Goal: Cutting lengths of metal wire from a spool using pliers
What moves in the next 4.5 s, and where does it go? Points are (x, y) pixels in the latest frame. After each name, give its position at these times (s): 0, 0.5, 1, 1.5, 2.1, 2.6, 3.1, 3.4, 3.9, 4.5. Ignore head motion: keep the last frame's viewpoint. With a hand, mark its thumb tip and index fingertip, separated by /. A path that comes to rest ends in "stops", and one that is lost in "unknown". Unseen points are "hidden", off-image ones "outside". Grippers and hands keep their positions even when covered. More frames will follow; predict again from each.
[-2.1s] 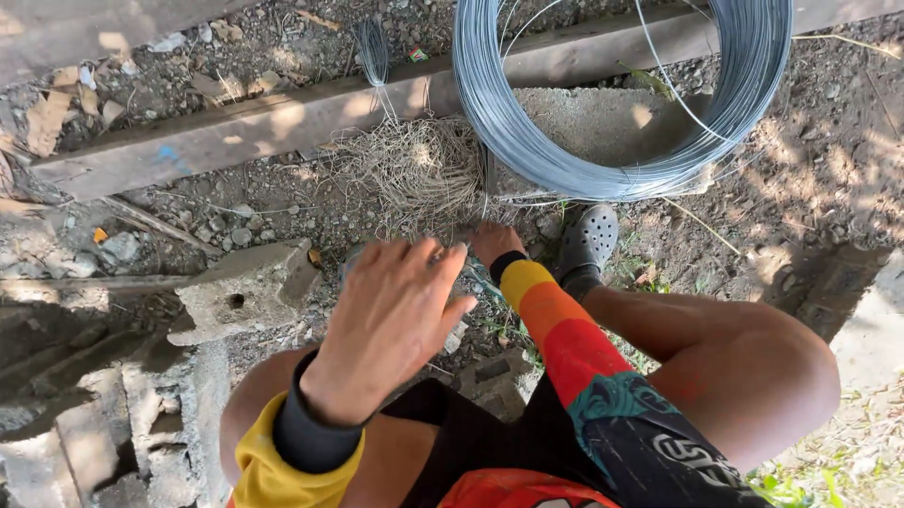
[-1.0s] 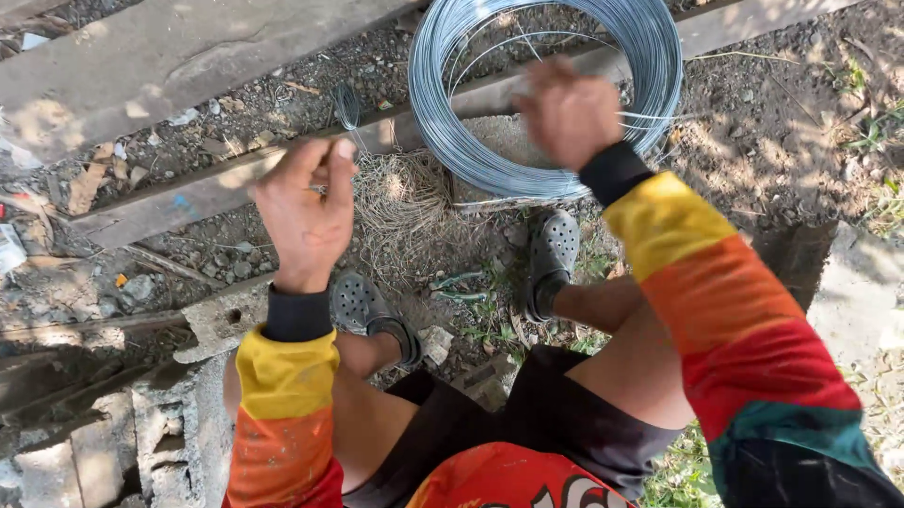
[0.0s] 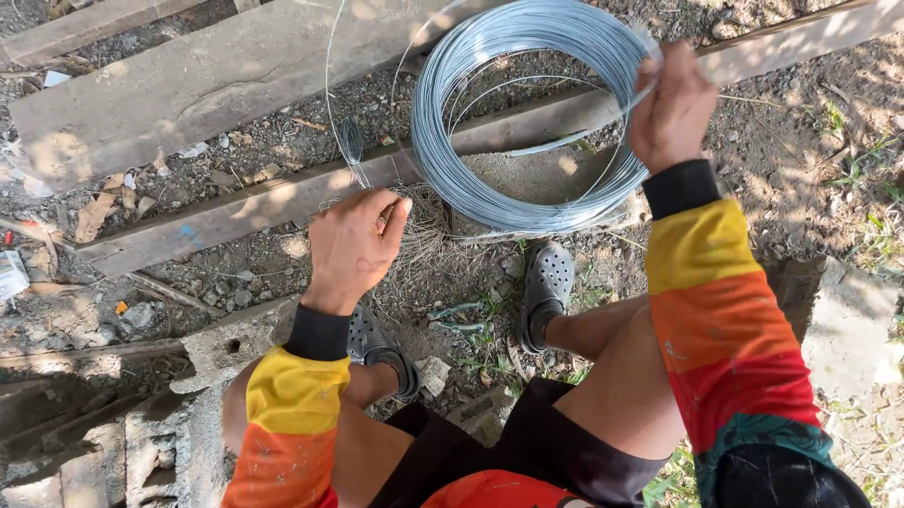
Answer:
cut length of wire: (333, 99) (398, 162) (376, 227) (419, 254) (421, 256) (460, 265) (443, 232) stops
loose strand of the wire coil: (600, 124) (449, 213) (405, 235) (434, 209) (520, 274) (541, 188) (428, 242) (427, 245) stops
left hand: (408, 202)/(398, 218) (418, 213)/(426, 186) (351, 200)/(349, 170) (384, 208)/(400, 192) (374, 205)/(394, 195) (432, 226)/(450, 217) (438, 227)/(447, 212) stops
right hand: (666, 58)/(648, 66) (475, 230)/(495, 220) (446, 244)/(435, 262) (470, 236)/(452, 234) (537, 292)/(517, 295) (567, 208)/(554, 217) (459, 247)/(452, 244) (458, 251)/(455, 250) stops

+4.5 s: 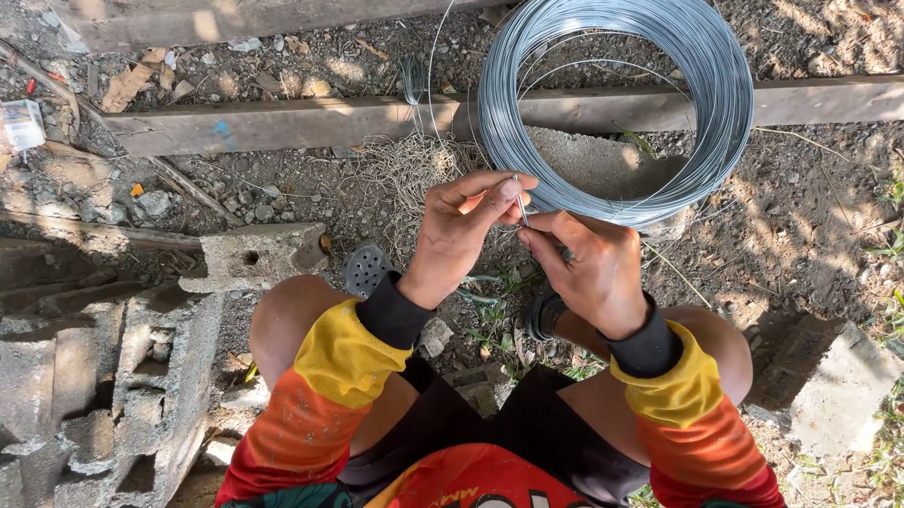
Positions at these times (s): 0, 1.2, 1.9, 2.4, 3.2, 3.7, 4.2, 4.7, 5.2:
cut length of wire: (521, 207) (460, 175) (477, 201) (484, 214) stops
loose strand of the wire coil: (524, 214) (497, 191) (494, 192) (494, 212) stops
left hand: (516, 188)/(528, 176) (420, 123)/(430, 110) (403, 119)/(415, 108) (405, 118)/(421, 112) (418, 136)/(430, 118) (415, 130)/(437, 110) (420, 135)/(443, 113) (417, 132)/(441, 112) (415, 130)/(430, 113)
right hand: (530, 225)/(527, 224) (504, 259)/(510, 249) (511, 292)/(495, 289) (587, 281)/(546, 261) (597, 244)/(559, 228) (596, 253)/(564, 234) (586, 256)/(557, 237) (587, 257)/(555, 239) (579, 262)/(551, 242)

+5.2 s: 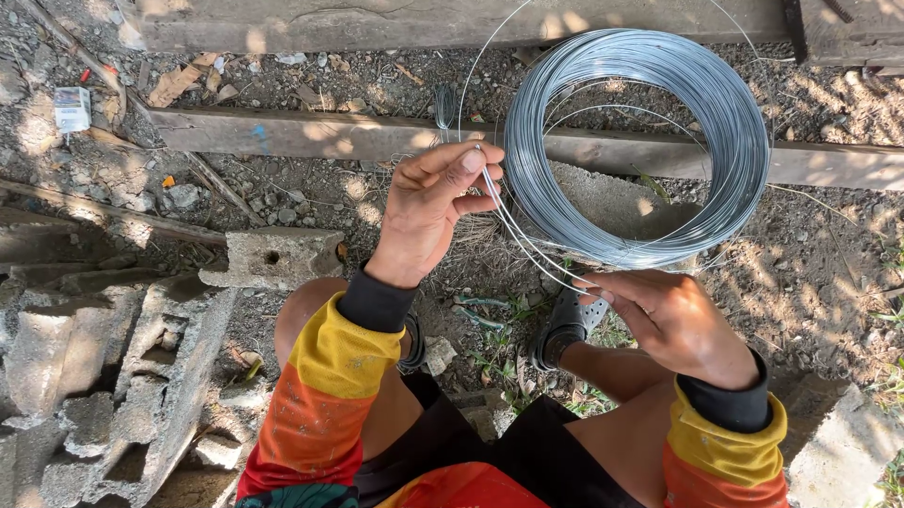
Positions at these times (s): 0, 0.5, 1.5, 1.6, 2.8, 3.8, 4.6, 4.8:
green-handled pliers: (479, 310) (479, 310) (479, 310) (479, 310) hidden hidden (599, 301) (586, 282)
cut length of wire: (524, 246) (489, 222) (473, 226) (475, 227) (435, 229) (381, 195) (399, 207) (396, 202)
loose strand of the wire coil: (533, 240) (499, 228) (488, 234) (490, 236) (430, 210) (381, 180) (405, 199) (402, 192)
left hand: (473, 163)/(488, 148) (401, 124)/(409, 113) (360, 116)/(364, 109) (358, 118)/(362, 112) (575, 265)/(574, 252) (529, 220)/(526, 229) (544, 215)/(538, 230) (541, 214)/(534, 236)
right hand: (608, 298)/(583, 277) (617, 277)/(601, 264) (640, 269)/(647, 268) (645, 268)/(648, 266) (584, 263)/(589, 267) (462, 317)/(460, 300) (592, 319)/(583, 316) (582, 311)/(584, 316)

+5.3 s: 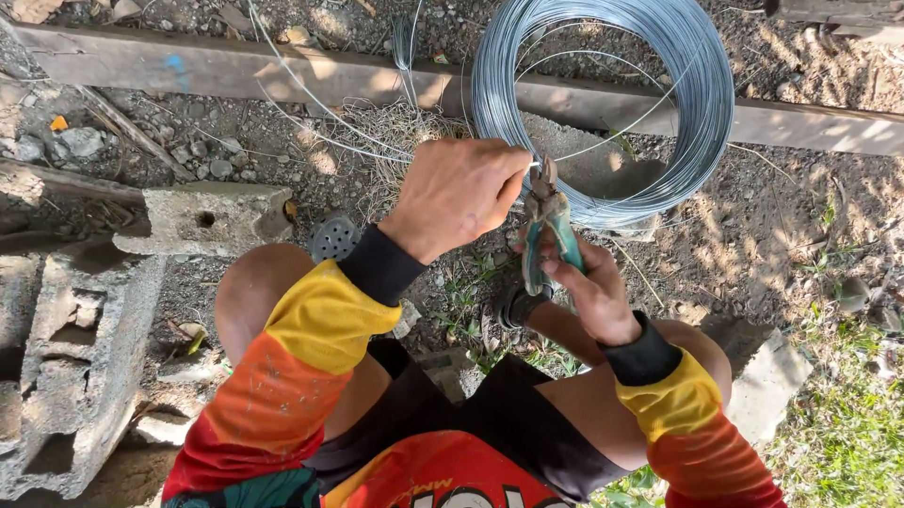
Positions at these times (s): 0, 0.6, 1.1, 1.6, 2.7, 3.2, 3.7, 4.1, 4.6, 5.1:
green-handled pliers: (548, 219) (544, 215) (543, 215) (543, 214) (554, 232) (553, 235) (554, 233) (550, 230) (547, 228) (618, 229)
cut length of wire: (339, 141) (343, 146) (342, 148) (345, 151) (361, 162) (363, 163) (362, 162) (364, 156) (360, 146) (373, 149)
loose strand of the wire coil: (346, 124) (350, 126) (348, 131) (351, 130) (365, 139) (366, 140) (368, 141) (612, 175) (625, 155) (671, 160)
left hand: (514, 168)/(501, 193) (503, 176)/(497, 197) (507, 172)/(497, 198) (505, 178)/(496, 199) (520, 198)/(519, 202) (522, 200)/(525, 201) (523, 200)/(518, 207) (522, 198)/(509, 211) (522, 183)/(505, 198) (526, 198)/(515, 214)
right hand: (540, 266)/(542, 273) (539, 261)/(527, 263) (538, 261)/(525, 262) (532, 262)/(534, 235) (528, 278)/(523, 271) (528, 271)/(524, 274) (530, 268)/(527, 271) (522, 270)/(518, 268) (520, 271)/(513, 259) (608, 221)/(619, 209)

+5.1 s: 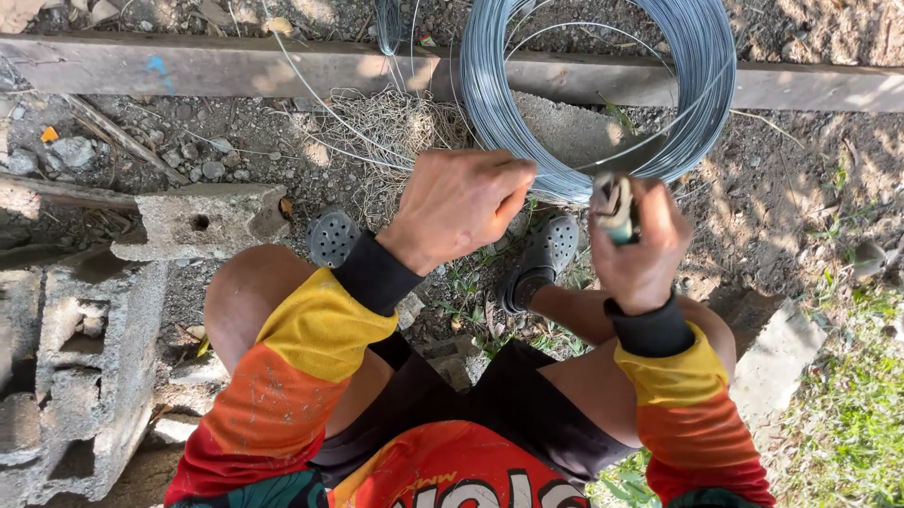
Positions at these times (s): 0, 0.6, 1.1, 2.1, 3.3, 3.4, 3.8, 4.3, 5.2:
green-handled pliers: (613, 206) (637, 188) (619, 183) (612, 189) (592, 180) (595, 180) (595, 182) (537, 213) (584, 189)
cut length of wire: (353, 138) (404, 157) (441, 182) (497, 220) (414, 132) (405, 122) (473, 214) (465, 200) (469, 133)
loose strand of the wire coil: (664, 130) (590, 197) (576, 197) hidden hidden hidden hidden hidden hidden
left hand: (515, 179)/(504, 197) (563, 194)/(569, 204) (561, 197)/(577, 203) (522, 184)/(521, 176) (409, 137)/(428, 129) (405, 130)/(425, 122) (424, 133)/(439, 127) (426, 126)/(440, 123) (390, 96)/(391, 106)
right hand: (603, 199)/(613, 185) (604, 194)/(622, 182) (585, 195)/(584, 190) (596, 200)/(606, 193) (624, 177)/(626, 174) (631, 179)/(625, 178) (562, 208)/(564, 200) (530, 233)/(534, 217) (549, 214)/(554, 211)

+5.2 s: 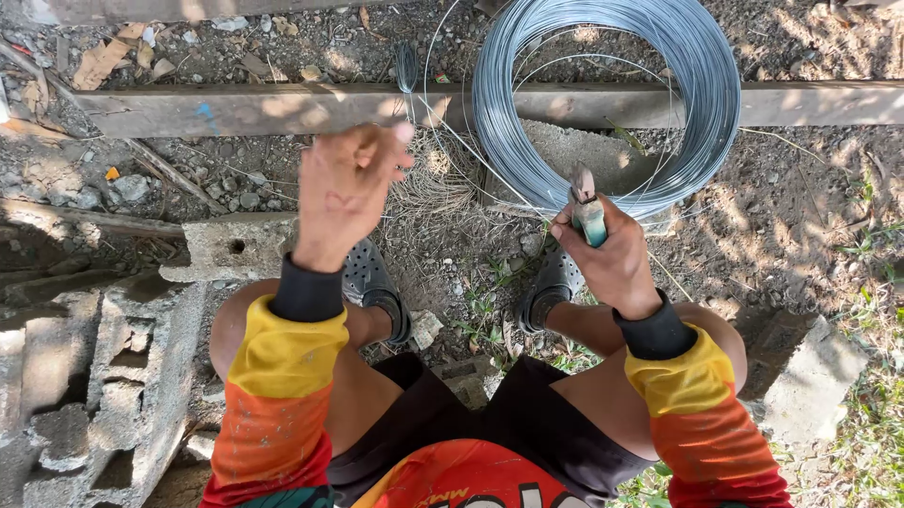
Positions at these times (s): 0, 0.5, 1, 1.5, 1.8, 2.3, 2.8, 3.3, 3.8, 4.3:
green-handled pliers: (588, 206) (568, 215) (589, 202) (603, 199) (596, 198) (577, 211) (590, 224) stops
cut length of wire: (473, 158) (503, 212) (543, 200) (558, 197) (554, 196) (504, 167) (500, 184) stops
loose strand of the wire coil: hidden hidden hidden hidden (560, 205) (511, 172) (507, 187) stops
left hand: (403, 131)/(406, 139) (470, 151)/(469, 116) (535, 199)/(550, 189) (558, 201)/(570, 184) (557, 200)/(569, 184) (468, 133)/(480, 119) (449, 137)/(465, 122) stops
right hand: (555, 231)/(560, 227) (552, 236)/(557, 237) (560, 220)/(567, 216) (568, 215)/(573, 213) (563, 218)/(570, 214) (565, 217)/(581, 210) stops

